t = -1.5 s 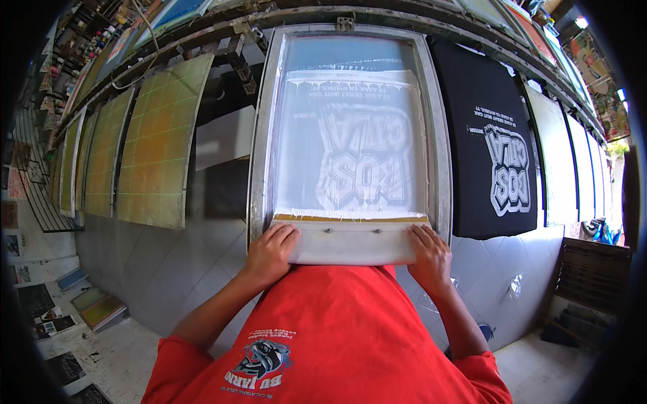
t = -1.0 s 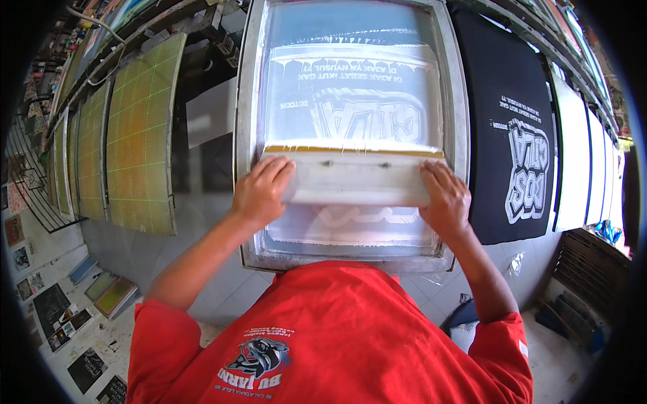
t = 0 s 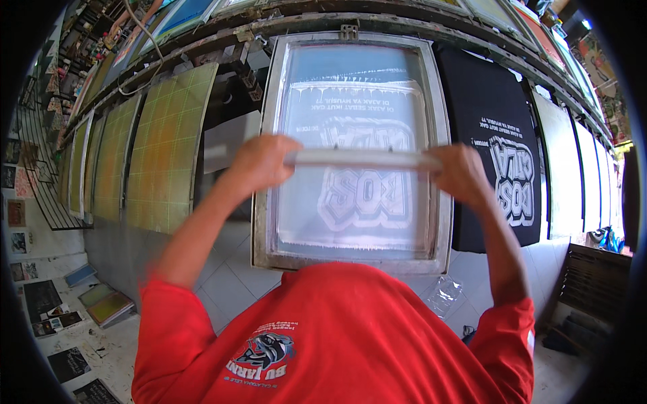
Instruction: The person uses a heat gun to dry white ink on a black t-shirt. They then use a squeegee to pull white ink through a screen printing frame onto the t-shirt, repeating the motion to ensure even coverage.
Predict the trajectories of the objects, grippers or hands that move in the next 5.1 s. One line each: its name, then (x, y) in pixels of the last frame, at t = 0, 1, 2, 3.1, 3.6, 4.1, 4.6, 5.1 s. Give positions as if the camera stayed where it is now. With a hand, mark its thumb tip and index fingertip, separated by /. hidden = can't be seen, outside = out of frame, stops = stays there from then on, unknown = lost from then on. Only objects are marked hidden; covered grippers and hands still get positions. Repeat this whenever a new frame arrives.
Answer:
aluminium squeegee with yellow blade: (362, 160) (358, 197) (357, 257) (364, 76) (364, 99) (358, 258) (361, 227) (359, 249)
left hand: (286, 168)/(295, 152) (295, 211)/(306, 186) (294, 266)/(304, 247) (303, 78)/(307, 72) (304, 105)/(308, 95) (299, 263)/(305, 244) (297, 233)/(300, 225) (299, 256)/(304, 240)
right hand: (431, 171)/(427, 160) (422, 205)/(418, 189) (420, 267)/(416, 252) (425, 83)/(417, 74) (426, 108)/(418, 98) (423, 260)/(418, 249) (428, 239)/(424, 228) (423, 256)/(417, 246)

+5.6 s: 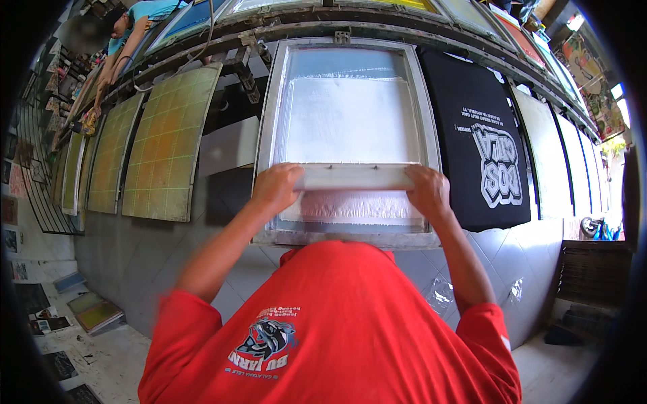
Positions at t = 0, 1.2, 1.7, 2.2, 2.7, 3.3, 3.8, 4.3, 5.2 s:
aluminium squeegee with yellow blade: (355, 177) (352, 116) (354, 125) (352, 245) (353, 204) (350, 110) (352, 102) (355, 234) (354, 228)
left hand: (294, 192)/(300, 175) (296, 125)/(307, 104) (289, 131)/(297, 121) (286, 255)/(300, 233) (289, 213)/(301, 188) (297, 115)/(305, 98) (290, 107)/(298, 97) (296, 247)/(304, 226) (298, 246)/(307, 226)
right hand: (416, 184)/(409, 173) (404, 119)/(396, 103) (418, 130)/(411, 121) (413, 247)/(408, 234) (416, 205)/(407, 186) (402, 113)/(396, 99) (415, 110)/(409, 102) (417, 239)/(413, 231) (411, 242)/(406, 228)

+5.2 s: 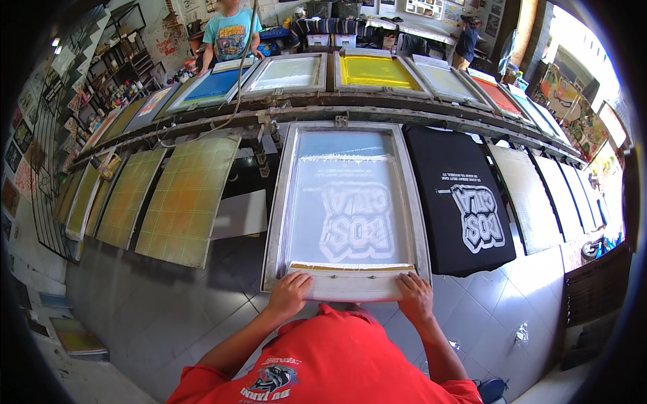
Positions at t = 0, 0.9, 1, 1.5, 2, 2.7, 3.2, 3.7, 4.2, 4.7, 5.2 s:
aluminium squeegee with yellow blade: (352, 284) (353, 285) (353, 285) (353, 286) (353, 284) (354, 282) (401, 297) (473, 285) (479, 278) (476, 273) (478, 271)
aluminium screen printing frame with white ink: (346, 203) (346, 203) (346, 203) (346, 203) (345, 202) (348, 201) (391, 208) (462, 212) (461, 211) (458, 206) (462, 203)
left hand: (303, 297)/(311, 280) (280, 270)/(265, 258) (273, 264)/(267, 263) (276, 267)/(273, 267) (274, 266)/(271, 265) (273, 262)/(268, 264) (321, 277)/(310, 278) (417, 272)/(402, 274) (429, 272)/(414, 278) (428, 268)/(414, 274) (429, 264)/(415, 268)
right hand: (403, 291)/(398, 280) (427, 271)/(433, 264) (433, 265)/(430, 266) (433, 262)/(426, 267) (438, 259)/(429, 266) (436, 257)/(432, 268) (483, 276)/(474, 280) (528, 265)/(522, 276) (526, 254)/(521, 265) (523, 250)/(517, 258) (523, 249)/(518, 259)

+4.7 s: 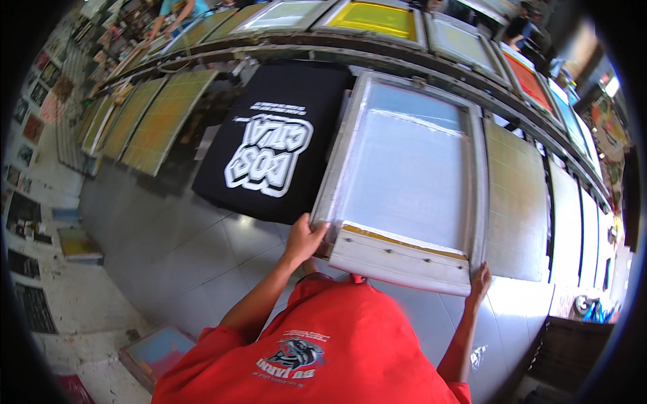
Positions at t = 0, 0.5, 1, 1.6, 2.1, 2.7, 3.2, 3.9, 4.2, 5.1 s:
aluminium squeegee with yellow blade: (401, 260) (403, 258) (400, 260) (400, 262) (393, 264) (407, 246) (424, 131) (423, 134) (419, 188) (405, 242)
left hand: (327, 224)/(313, 226) (329, 221)/(317, 220) (328, 222)/(319, 220) (326, 225)/(313, 209) (314, 228)/(303, 219) (361, 244)/(364, 226) (379, 119)/(386, 112) (378, 120)/(381, 115) (368, 170)/(370, 165) (351, 230)/(358, 221)
right hand: (485, 263)/(476, 269) (484, 261)/(474, 270) (478, 261)/(471, 265) (464, 279)/(477, 269) (445, 288)/(450, 272) (459, 262)/(463, 253) (471, 149)/(475, 146) (468, 149)/(468, 142) (476, 205)/(477, 199) (462, 256)/(462, 251)

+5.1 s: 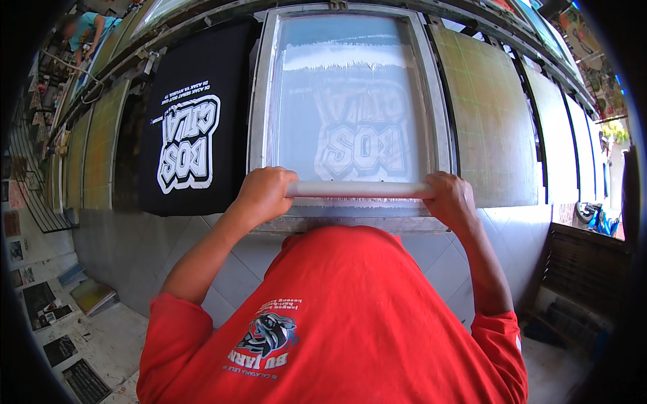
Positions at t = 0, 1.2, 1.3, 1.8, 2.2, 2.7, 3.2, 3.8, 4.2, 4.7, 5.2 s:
aluminium squeegee with yellow blade: (360, 190) (354, 180) (355, 163) (351, 66) (357, 116) (354, 221) (356, 171) (351, 67) (340, 93) (360, 219) (355, 199)
left hand: (286, 199)/(292, 186) (284, 183)/(295, 162) (285, 166)/(296, 145) (292, 68)/(297, 57) (281, 125)/(287, 110) (285, 231)/(294, 213) (286, 176)/(297, 153) (293, 71)/(297, 58) (271, 94)/(275, 84) (290, 232)/(298, 214) (290, 209)/(296, 192)
right hand: (431, 195)/(429, 190) (425, 178)/(421, 162) (424, 157)/(420, 142) (409, 70)/(405, 59) (435, 122)/(437, 117) (425, 224)/(422, 214) (427, 164)/(422, 150) (410, 70)/(407, 58) (424, 98)/(428, 95) (433, 226)/(430, 214) (425, 197)/(422, 186)

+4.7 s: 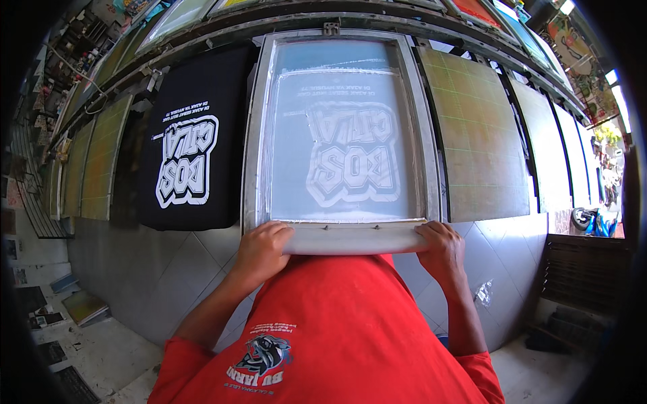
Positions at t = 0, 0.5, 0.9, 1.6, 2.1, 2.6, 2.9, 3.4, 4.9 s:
aluminium squeegee with yellow blade: (352, 237) (347, 213) (345, 139) (346, 73) (347, 240) (350, 192) (349, 234) (348, 162) (347, 234)
left hand: (283, 249)/(291, 231) (283, 227)/(290, 210) (283, 155)/(292, 136) (284, 80)/(285, 73) (278, 250)/(287, 231) (278, 204)/(281, 192) (283, 247)/(291, 230) (283, 175)/(292, 157) (286, 245)/(293, 230)
right hand: (423, 241)/(419, 229) (415, 214)/(412, 203) (411, 147)/(405, 133) (407, 82)/(410, 76) (418, 243)/(414, 233) (421, 198)/(418, 188) (417, 238)/(414, 226) (415, 168)/(410, 155) (413, 240)/(410, 230)

